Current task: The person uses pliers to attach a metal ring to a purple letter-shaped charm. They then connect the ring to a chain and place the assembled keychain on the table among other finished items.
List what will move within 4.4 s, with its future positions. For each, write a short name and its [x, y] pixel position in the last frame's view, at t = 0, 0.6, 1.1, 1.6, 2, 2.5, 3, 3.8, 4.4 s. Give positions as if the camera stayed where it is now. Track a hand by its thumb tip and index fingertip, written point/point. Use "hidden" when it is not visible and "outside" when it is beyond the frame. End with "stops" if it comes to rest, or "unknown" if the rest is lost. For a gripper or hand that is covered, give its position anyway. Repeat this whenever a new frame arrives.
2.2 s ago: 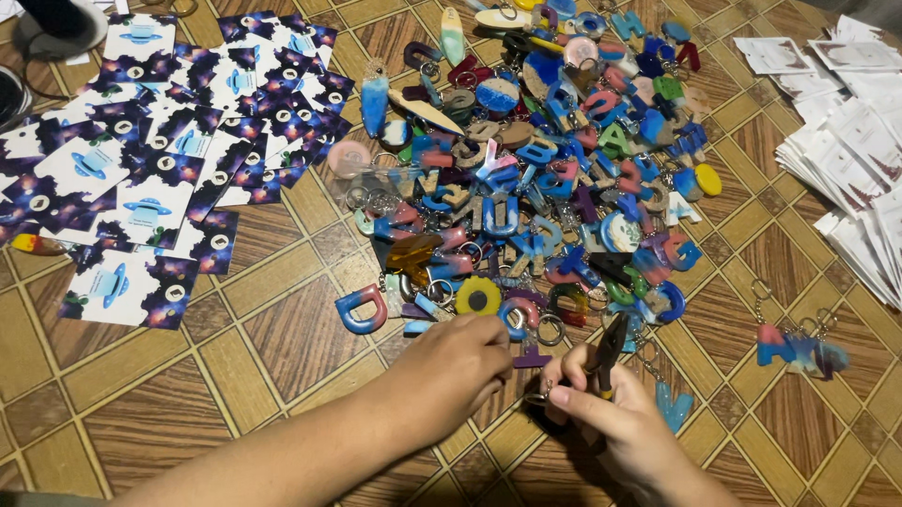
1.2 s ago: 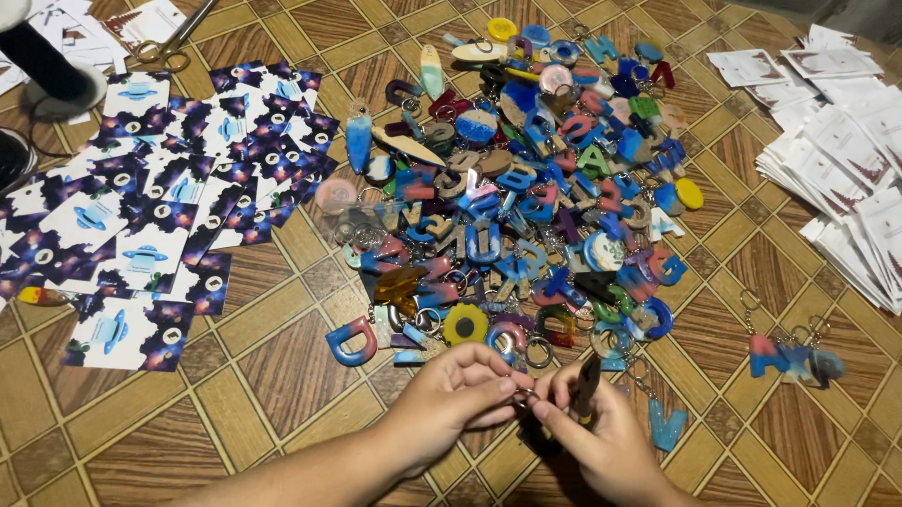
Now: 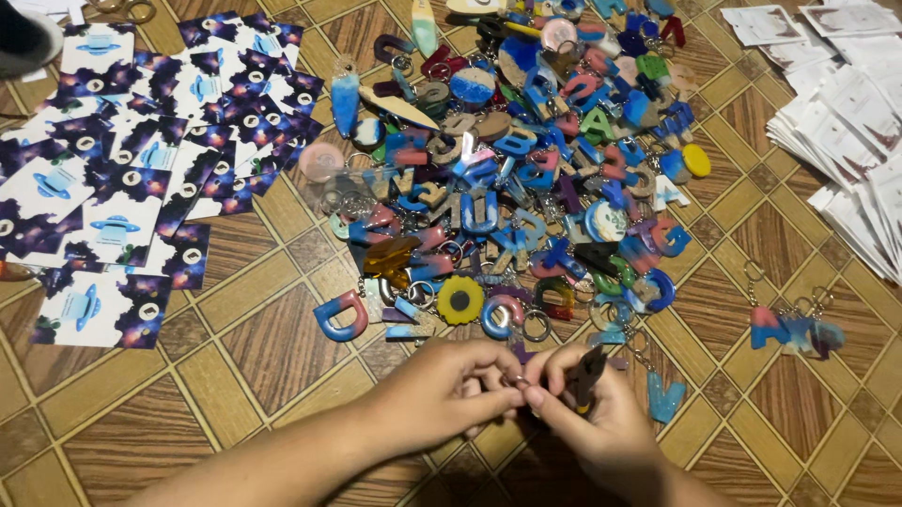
needle-nose pliers: [586, 380] [517, 442] [547, 401] [536, 450] [491, 445] [497, 438] [497, 438] hidden hidden
black letter D charm: hidden hidden [539, 381] [562, 356] stops
silver key ring: [520, 383] hidden hidden hidden hidden hidden [385, 369] stops
silver key ring with chain: hidden [438, 393] [456, 378] [449, 378] [474, 379] [510, 379] [521, 389] [521, 412] [522, 423]
left hand: [525, 402]/[524, 395] [405, 355]/[382, 367] [435, 444]/[437, 375] [422, 369]/[425, 372] [485, 337]/[474, 359] [504, 364]/[503, 377] [511, 379]/[514, 393] [508, 386]/[494, 396] [511, 399]/[498, 403]
right hand: [532, 392]/[551, 395] [530, 433]/[534, 419] [543, 413]/[564, 401] [541, 468]/[559, 449] [504, 460]/[517, 423] [529, 417]/[528, 388] [538, 398]/[534, 389] [524, 400]/[521, 399] [525, 410]/[526, 407]

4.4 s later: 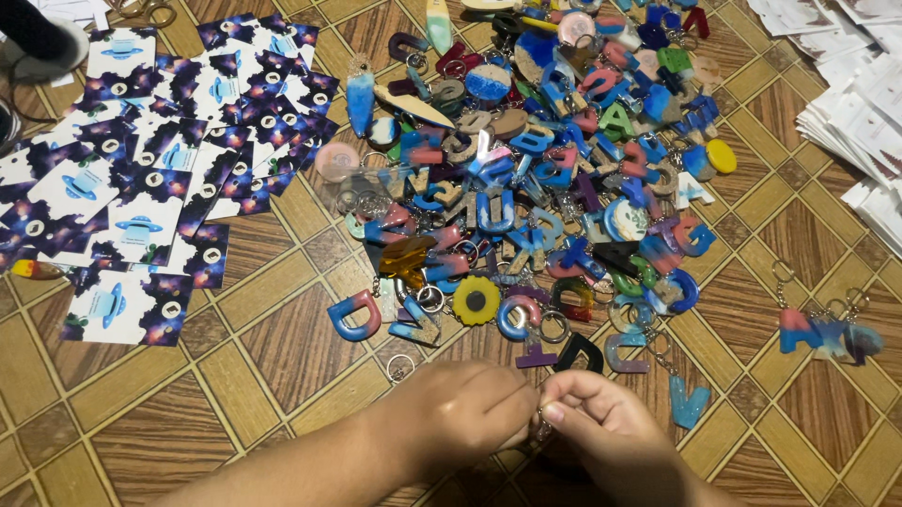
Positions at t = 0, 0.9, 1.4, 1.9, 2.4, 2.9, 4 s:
silver key ring with chain: [540, 424] [544, 424] [547, 419] [544, 419] [547, 413] [534, 430] [536, 403]
left hand: [529, 400]/[517, 403] [522, 409]/[523, 411] [534, 405]/[520, 404] [534, 409]/[525, 406] [541, 413]/[541, 398] [537, 429]/[532, 411] [551, 439]/[543, 372]
right hand: [543, 411]/[543, 408] [548, 413]/[544, 416] [546, 403]/[536, 411] [543, 401]/[525, 399] [548, 403]/[544, 410] [545, 431]/[535, 436] [547, 410]/[548, 403]

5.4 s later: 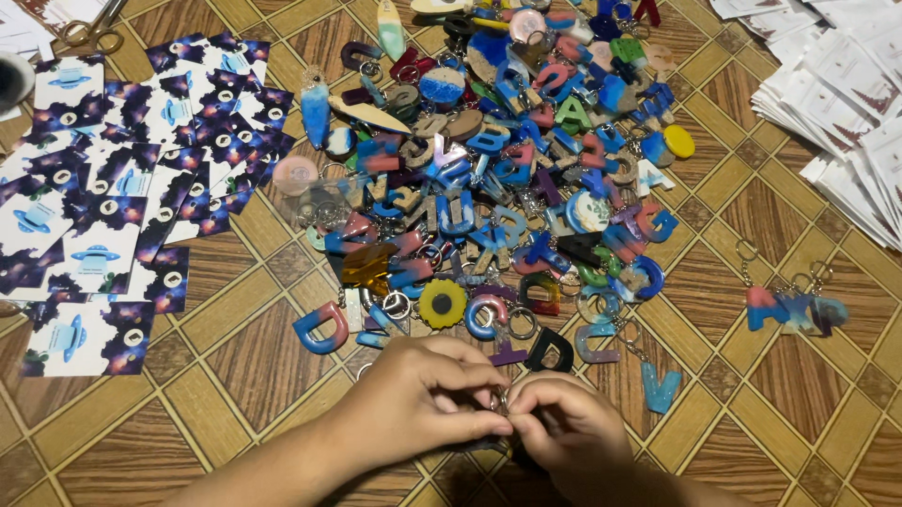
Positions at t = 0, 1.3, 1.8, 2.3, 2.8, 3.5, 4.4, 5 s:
silver key ring with chain: [500, 403] [509, 393] [509, 394] [510, 395] [505, 389] [507, 367] [513, 369] [503, 373]
left hand: [510, 433]/[514, 391] [501, 402]/[514, 348] [508, 418]/[508, 374] [503, 413]/[512, 366] [495, 380]/[501, 372] [488, 371]/[488, 354] [497, 379]/[492, 361] [493, 370]/[495, 373]
right hand: [512, 413]/[517, 415] [527, 388]/[522, 387] [527, 404]/[525, 398] [527, 380]/[522, 377] [526, 390]/[516, 387] [536, 355]/[531, 346] [538, 364]/[538, 350] [528, 380]/[527, 363]

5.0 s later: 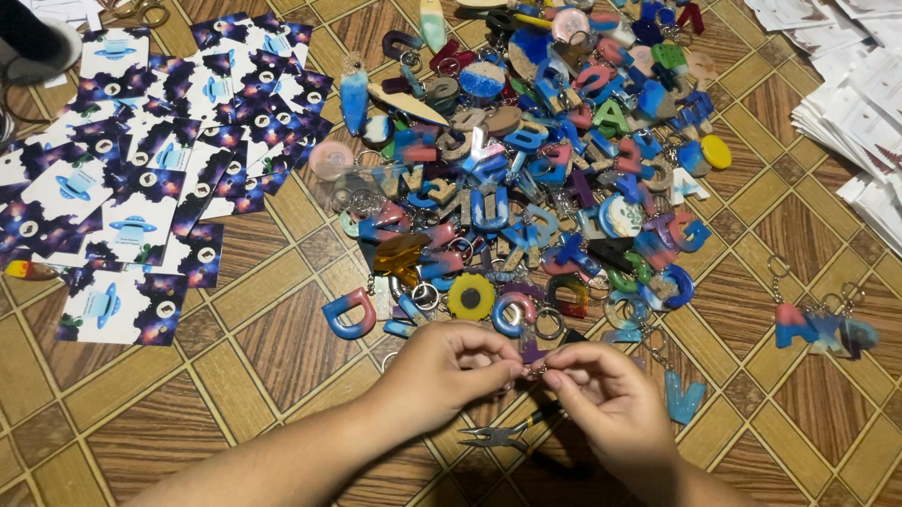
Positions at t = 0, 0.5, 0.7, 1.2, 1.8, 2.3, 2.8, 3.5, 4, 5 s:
silver key ring with chain: [528, 373] [528, 373] [528, 374] [530, 377] [531, 374] [523, 375] [517, 371] [518, 371] [522, 373] [509, 347]
left hand: [521, 369]/[523, 372] [522, 374]/[526, 357] [520, 376]/[526, 357] [525, 386]/[528, 363] [522, 383]/[523, 362] [513, 373]/[516, 358] [511, 369]/[513, 354] [508, 369]/[517, 365] [506, 363]/[524, 368] [507, 342]/[505, 342]
right hand: [552, 382]/[552, 365] [550, 382]/[553, 365] [551, 382]/[553, 365] [549, 383]/[550, 368] [554, 379]/[548, 356] [540, 386]/[531, 363] [542, 376]/[536, 370] [540, 375]/[535, 369] [552, 372]/[546, 382] [510, 404]/[485, 377]

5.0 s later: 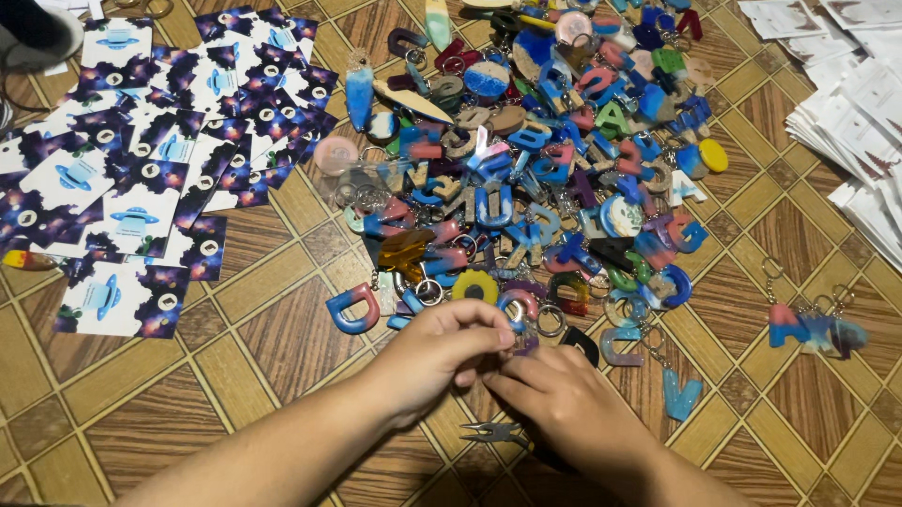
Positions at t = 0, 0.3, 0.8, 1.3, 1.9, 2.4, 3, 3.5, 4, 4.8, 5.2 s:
silver key ring with chain: [512, 342] [510, 344] [510, 353] [516, 359] [529, 368] [532, 371] [532, 376] [533, 366] [523, 371] [525, 378] [534, 382]
left hand: [510, 338]/[507, 337] [507, 339]/[501, 340] [507, 352]/[505, 354] [517, 351]/[516, 349] [526, 373]/[526, 373] [525, 372]/[526, 370] [528, 377]/[528, 374] [485, 367]/[527, 345] [520, 368]/[513, 345] [530, 374]/[534, 361] [529, 378]/[533, 367]
right hand: [511, 399]/[486, 373] [510, 402]/[482, 375] [523, 399]/[498, 368] [519, 392]/[522, 390] [543, 381]/[536, 369] [541, 387]/[544, 376] [549, 381]/[540, 380] [553, 370]/[547, 374] [546, 371]/[547, 363] [550, 374]/[556, 370] [549, 379]/[545, 373]

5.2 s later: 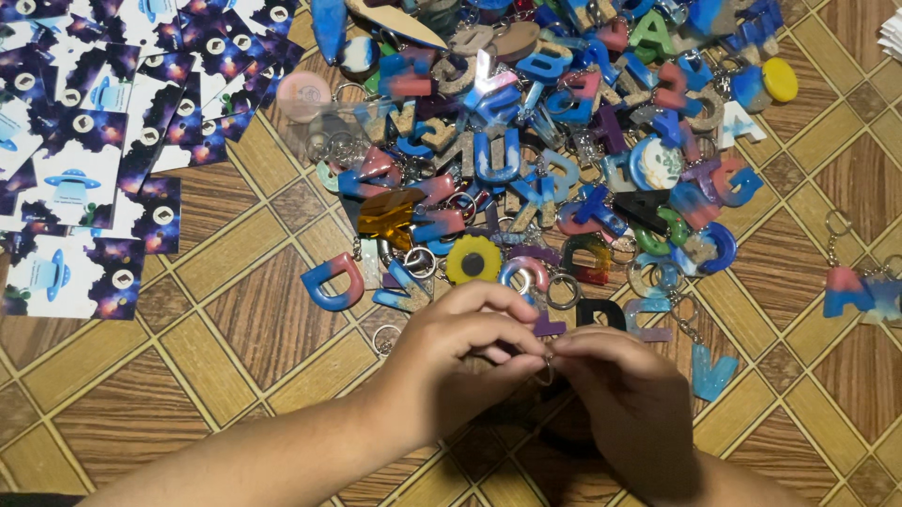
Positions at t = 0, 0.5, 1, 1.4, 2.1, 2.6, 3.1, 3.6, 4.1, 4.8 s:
needle-nose pliers: hidden hidden hidden hidden [516, 412] [546, 393] [545, 393] [562, 409] [690, 417] [747, 414]
left hand: [538, 368]/[543, 356] [526, 360]/[534, 366] [544, 375]/[549, 355] [534, 363]/[542, 355] [512, 316]/[515, 313] [509, 307]/[516, 309] [508, 312]/[513, 313] [493, 294]/[496, 294] [433, 247]/[441, 241] [437, 252]/[441, 249]
right hand: [563, 360]/[558, 353] [546, 367]/[549, 370] [555, 365]/[555, 361] [552, 368]/[554, 360] [554, 410]/[527, 374] [557, 418]/[580, 427] [573, 424]/[556, 362] [568, 427]/[575, 405] [705, 487]/[668, 440] [668, 430]/[664, 406]

